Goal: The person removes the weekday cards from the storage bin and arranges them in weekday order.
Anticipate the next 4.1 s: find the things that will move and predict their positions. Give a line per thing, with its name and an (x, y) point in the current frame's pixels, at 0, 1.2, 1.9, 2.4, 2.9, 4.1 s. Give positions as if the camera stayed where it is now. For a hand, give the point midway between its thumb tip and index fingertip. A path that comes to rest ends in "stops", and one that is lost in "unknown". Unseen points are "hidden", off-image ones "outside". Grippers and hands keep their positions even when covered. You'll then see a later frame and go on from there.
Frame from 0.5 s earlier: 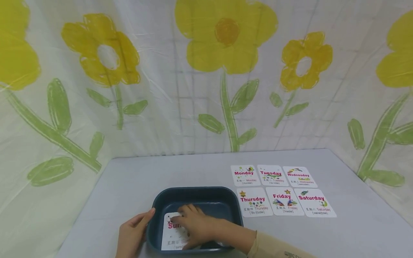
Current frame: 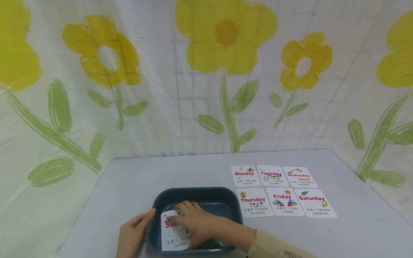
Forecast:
white Sunday flashcard: (176, 230) (219, 214) (259, 214) (265, 236) (266, 240) (266, 239)
right hand: (173, 235) (215, 221) (257, 221) (261, 242) (261, 249) (262, 248)

